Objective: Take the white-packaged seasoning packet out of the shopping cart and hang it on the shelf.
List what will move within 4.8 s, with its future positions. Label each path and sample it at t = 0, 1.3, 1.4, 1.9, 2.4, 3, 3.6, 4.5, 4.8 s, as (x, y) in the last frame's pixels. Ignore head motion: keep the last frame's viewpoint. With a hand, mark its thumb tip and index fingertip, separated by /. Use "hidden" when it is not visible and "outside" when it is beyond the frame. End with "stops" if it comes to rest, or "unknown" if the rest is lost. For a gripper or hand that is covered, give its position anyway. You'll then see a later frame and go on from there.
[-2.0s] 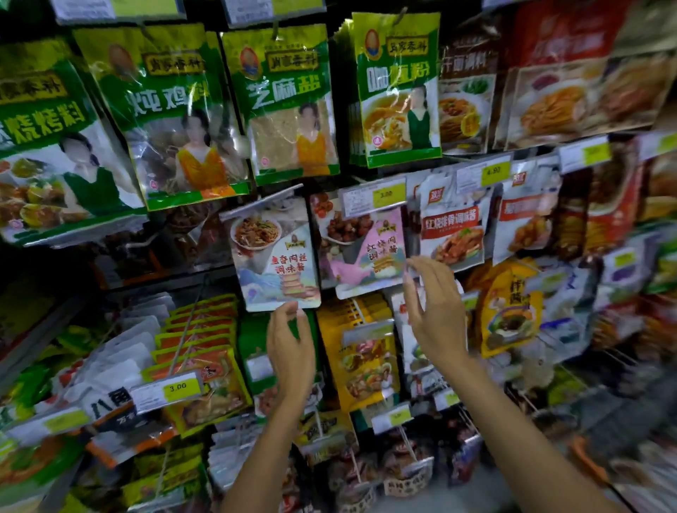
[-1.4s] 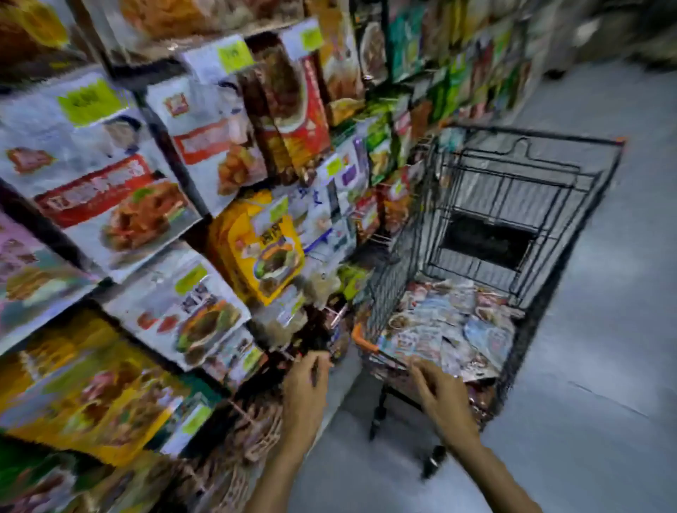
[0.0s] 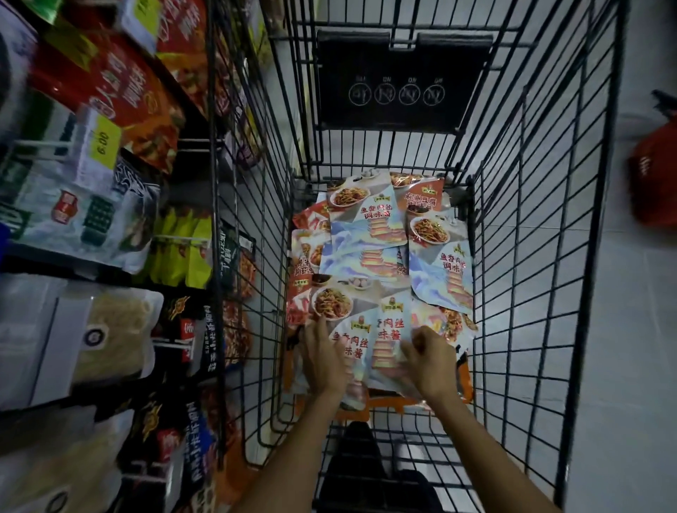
white and blue seasoning packet: (343, 338) (349, 345) (347, 343) outside hidden hidden hidden hidden hidden
white and blue seasoning packet: (394, 338) (426, 344) (429, 341) (426, 377) hidden hidden hidden hidden hidden
left hand: (341, 335)/(320, 313) (345, 344)/(325, 327) (343, 346)/(327, 333) outside unknown
right hand: (407, 342)/(405, 347) (411, 335)/(416, 335) (424, 333)/(427, 331) (444, 388)/(459, 400) unknown

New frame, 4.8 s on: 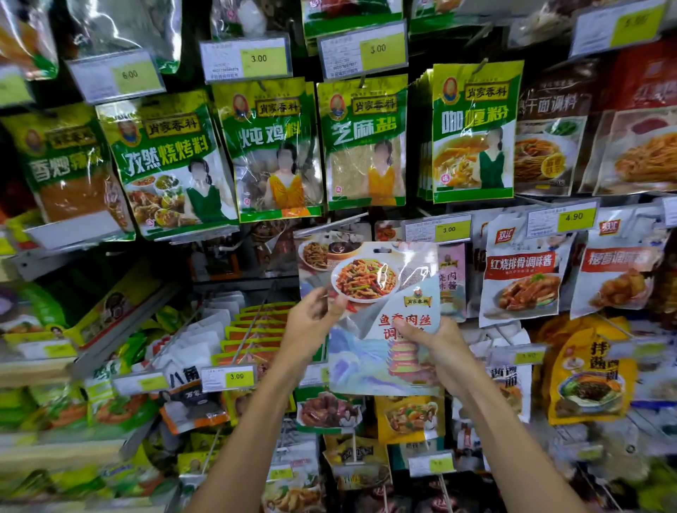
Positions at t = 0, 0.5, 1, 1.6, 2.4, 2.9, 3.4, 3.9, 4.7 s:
white and blue seasoning packet: (383, 317) (333, 300) (334, 294) (338, 276) hidden hidden hidden hidden hidden
left hand: (346, 298)/(344, 292) (316, 288)/(314, 285) (319, 279)/(318, 280) (319, 270)/(314, 288) outside outside outside outside outside
right hand: (392, 323)/(394, 322) (434, 250)/(442, 225) (423, 234)/(432, 207) (428, 238)/(436, 210) outside outside outside outside outside

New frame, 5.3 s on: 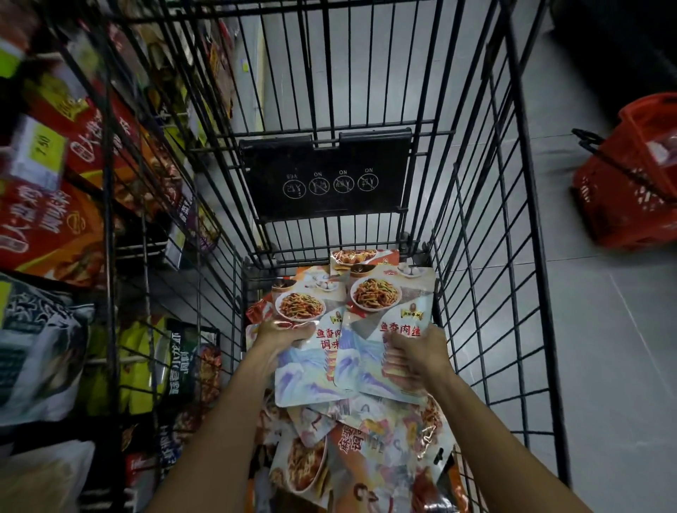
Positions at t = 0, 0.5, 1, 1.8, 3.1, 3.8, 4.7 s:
white and blue seasoning packet: (311, 341) (258, 337) hidden hidden hidden hidden hidden
left hand: (315, 332)/(300, 324) (260, 325)/(248, 319) unknown
right hand: (389, 342)/(396, 344) (388, 322)/(394, 331) unknown

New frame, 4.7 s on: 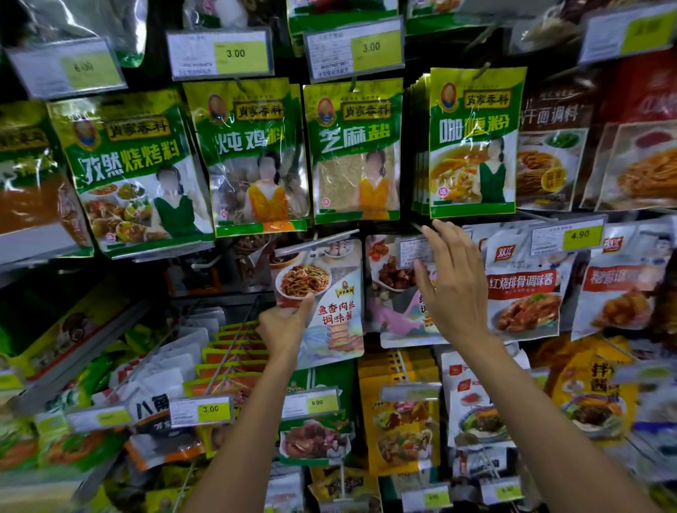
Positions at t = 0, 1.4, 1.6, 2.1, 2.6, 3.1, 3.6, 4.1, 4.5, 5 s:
left hand: (310, 294)/(303, 320) outside outside outside outside outside outside outside outside outside
right hand: (421, 255)/(431, 226) outside outside outside outside outside outside outside outside outside

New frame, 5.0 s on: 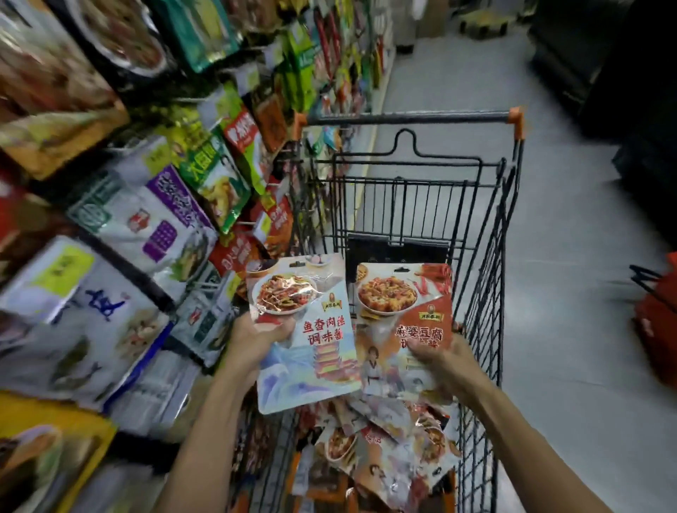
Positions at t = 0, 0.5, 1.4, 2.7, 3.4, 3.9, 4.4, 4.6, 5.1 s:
orange and white seasoning packet: (403, 331) (143, 445) hidden hidden hidden hidden hidden hidden hidden
right hand: (405, 343)/(410, 348) (161, 509)/(161, 489) unknown

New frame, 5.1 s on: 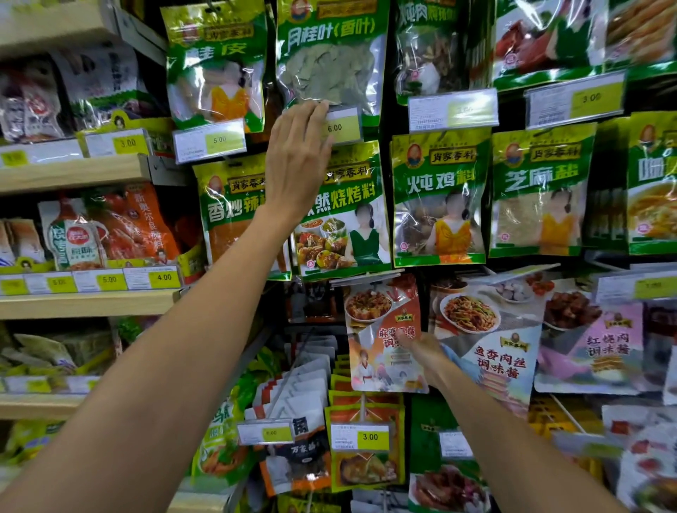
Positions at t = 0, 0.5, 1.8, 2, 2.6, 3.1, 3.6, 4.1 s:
left hand: (328, 129)/(317, 101) (354, 182)/(350, 157) outside outside outside outside outside outside
right hand: (395, 326)/(405, 332) (412, 350)/(418, 342) unknown

